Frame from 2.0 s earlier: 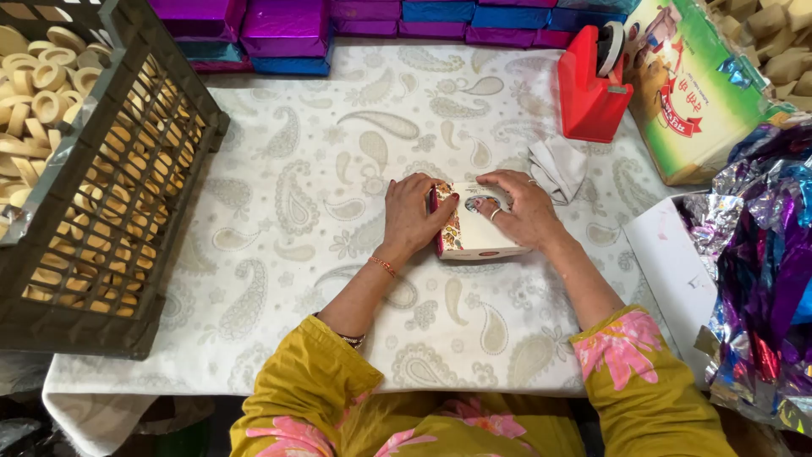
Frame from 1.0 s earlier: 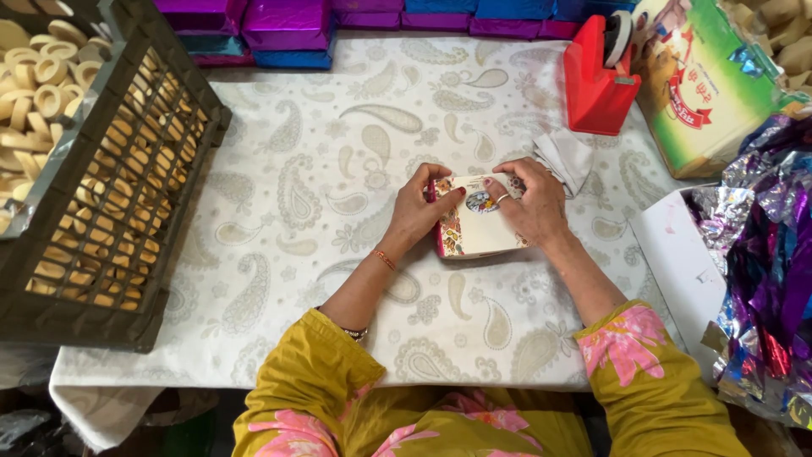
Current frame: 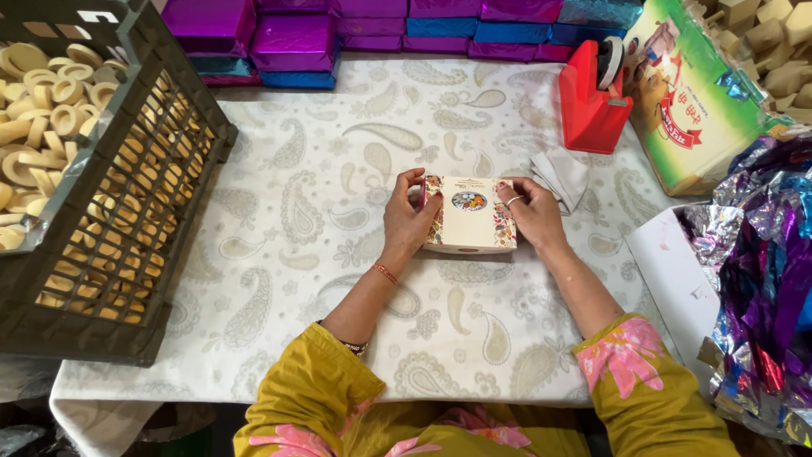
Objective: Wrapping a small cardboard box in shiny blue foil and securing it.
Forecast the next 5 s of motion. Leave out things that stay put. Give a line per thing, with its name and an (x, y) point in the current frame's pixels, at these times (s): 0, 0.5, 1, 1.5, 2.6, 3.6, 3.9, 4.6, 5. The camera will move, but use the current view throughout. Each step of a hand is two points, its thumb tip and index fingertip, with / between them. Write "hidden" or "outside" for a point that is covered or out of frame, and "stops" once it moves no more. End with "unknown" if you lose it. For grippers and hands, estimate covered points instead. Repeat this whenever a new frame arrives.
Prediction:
small cream floral cardboard box: (469, 215) (468, 219) (469, 215) (468, 215) (455, 202) (446, 200) stops
left hand: (439, 196)/(422, 171) (438, 199)/(424, 180) (451, 198)/(435, 168) (474, 248)/(474, 216) (435, 195)/(433, 176) (452, 216)/(452, 188) (479, 234)/(488, 207) (790, 327)/outside (783, 299)/(782, 264)
right hand: (501, 188)/(500, 184) (499, 194)/(505, 182) (510, 182)/(551, 143) (530, 172)/(517, 172) (515, 200)/(522, 191) outside outside (668, 330)/(681, 291) outside

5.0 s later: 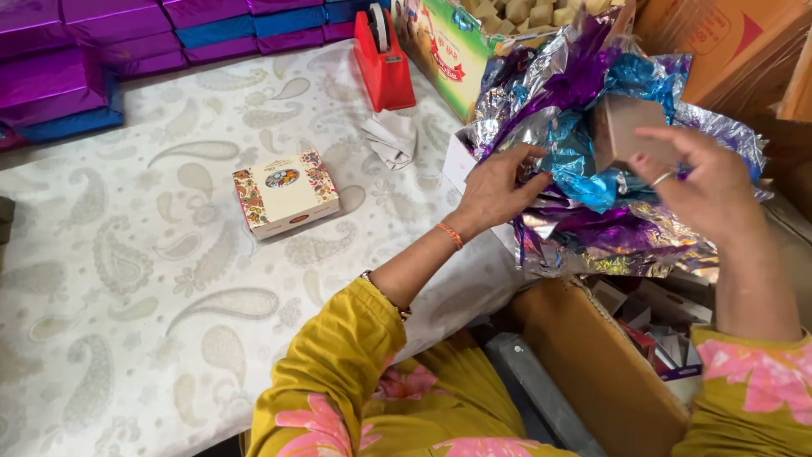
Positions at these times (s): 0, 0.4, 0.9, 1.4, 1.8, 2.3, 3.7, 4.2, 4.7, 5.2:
blue and silver foil sheet: (577, 150) (588, 147) (582, 137) (587, 136) (588, 142) (586, 136) (588, 127) (586, 127) (588, 135) (579, 132)
brown rectangular block: (631, 132) (637, 129) (637, 128) (643, 124) (642, 125) (643, 126) (643, 130) (648, 127) (653, 123) (642, 137)
left hand: (550, 181)/(546, 155) (579, 179)/(560, 126) (586, 193)/(583, 177) (549, 153)/(546, 155) (568, 192)/(573, 156) (550, 163)/(550, 163) (573, 168)/(588, 143) (563, 147)/(555, 144) (577, 181)/(564, 168) (562, 153)/(550, 156)
right hand: (626, 172)/(629, 141) (634, 168)/(651, 127) (612, 161)/(645, 132) (638, 147)/(661, 130) (631, 153)/(657, 134) (641, 147)/(660, 131) (613, 168)/(644, 138) (644, 153)/(663, 135) (648, 157)/(666, 143) (629, 154)/(651, 136)

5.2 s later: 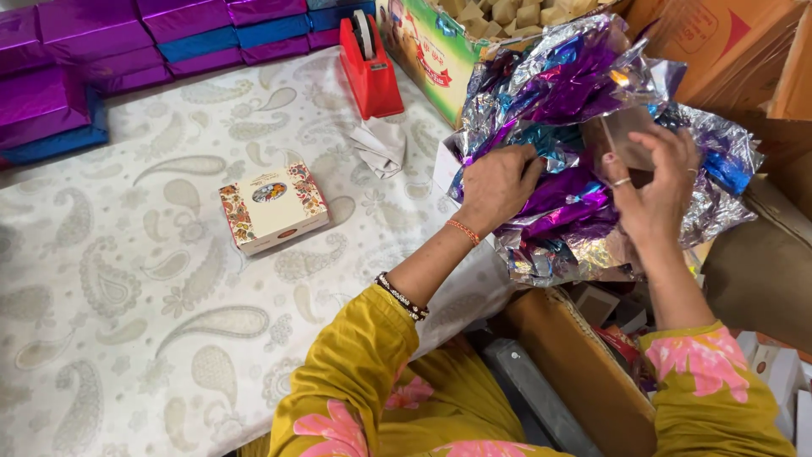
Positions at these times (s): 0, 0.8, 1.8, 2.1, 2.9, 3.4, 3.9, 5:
blue and silver foil sheet: (558, 140) (556, 137) (568, 122) (558, 109) (585, 67) (575, 67) (573, 70) (240, 151)
brown rectangular block: (622, 142) (629, 145) (637, 128) (652, 153) (584, 199) (585, 188) (594, 155) (583, 159)
left hand: (542, 161)/(531, 164) (544, 163)/(538, 163) (544, 150)/(537, 145) (542, 140)/(525, 135) (539, 76)/(509, 110) (508, 65)/(480, 108) (519, 74)/(491, 110) (137, 194)/(144, 190)
right hand: (610, 159)/(631, 141) (566, 207)/(570, 199) (637, 150)/(665, 132) (698, 194)/(696, 142) (618, 234)/(594, 183) (612, 235)/(603, 182) (595, 194)/(604, 146) (592, 179)/(609, 146)

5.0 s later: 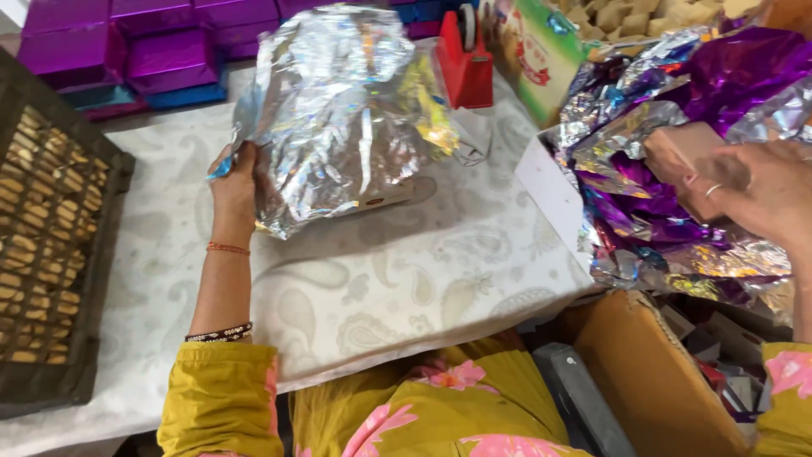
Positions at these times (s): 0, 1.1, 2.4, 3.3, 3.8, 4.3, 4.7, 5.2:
small cream floral cardboard box: (374, 193) (405, 186) (432, 137) stops
blue and silver foil sheet: (343, 117) (312, 142) (324, 261) (336, 251) (341, 226) (348, 217) (342, 208) (347, 220)
left hand: (252, 144)/(257, 142) (227, 193)/(217, 177) (269, 199)/(266, 187) (263, 202)/(243, 165) (244, 182)/(207, 150) (343, 224)/(342, 204) (318, 216)/(300, 184) (318, 216)/(295, 185)
right hand: (698, 188)/(723, 154) (362, 210)/(352, 169) (331, 238)/(327, 208) (349, 217)/(342, 213) (333, 222)/(327, 185) (359, 214)/(339, 173) (343, 201)/(343, 177) (340, 212)/(337, 177)

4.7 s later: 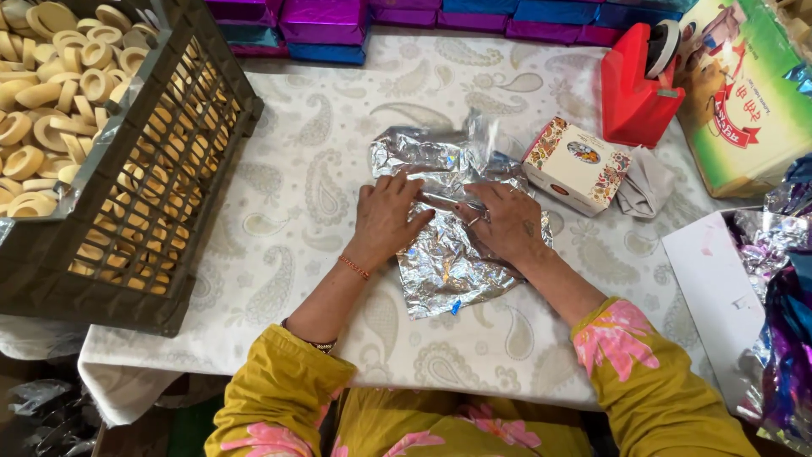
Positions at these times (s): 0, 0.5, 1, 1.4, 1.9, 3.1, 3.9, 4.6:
blue and silver foil sheet: (457, 218) (458, 232) (470, 230) (475, 223) (465, 222) (456, 209) (466, 209) (472, 209)
left hand: (429, 219)/(421, 181) (429, 219)/(413, 178) (423, 213)/(418, 204) (497, 259)/(500, 250) (466, 187)/(461, 168) (404, 134)/(389, 93) (472, 200)/(467, 172) (475, 213)/(468, 172)
right hand: (462, 211)/(470, 186) (454, 223)/(462, 184) (452, 221)/(463, 182) (464, 218)/(464, 178) (461, 221)/(471, 178) (456, 220)/(466, 182) (494, 187)/(504, 163) (579, 174)/(603, 175)

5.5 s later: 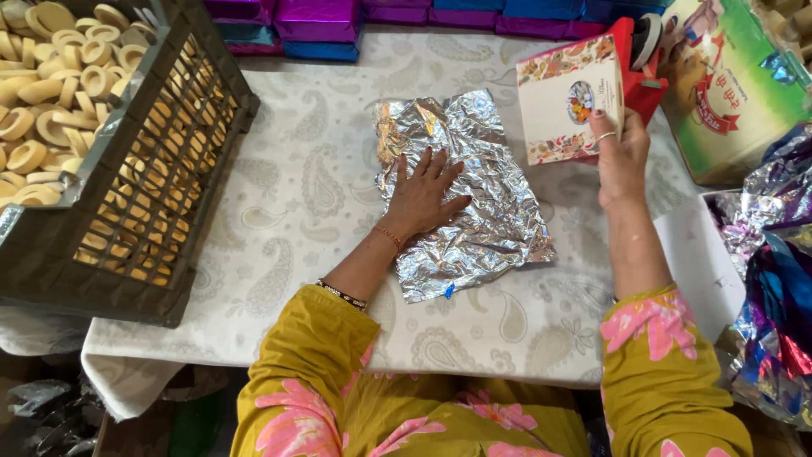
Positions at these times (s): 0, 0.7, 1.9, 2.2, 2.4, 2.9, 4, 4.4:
small cream floral cardboard box: (571, 102) (447, 178) (450, 177) (450, 177) (449, 177) (454, 182) stops
blue and silver foil sheet: (463, 197) (452, 219) (453, 218) (454, 220) (452, 219) (457, 223) stops
left hand: (469, 201)/(459, 162) (419, 148)/(410, 122) (417, 147)/(356, 107) (402, 131)/(403, 133) (399, 131)/(404, 137) (440, 161)/(449, 132) (438, 153)/(438, 152) (432, 146)/(433, 145)
right hand: (596, 113)/(600, 108) (488, 205)/(467, 178) (458, 217)/(450, 179) (459, 219)/(451, 180) (457, 222)/(452, 179) (459, 218)/(458, 175) (457, 222)/(460, 180) (460, 226)/(461, 184)

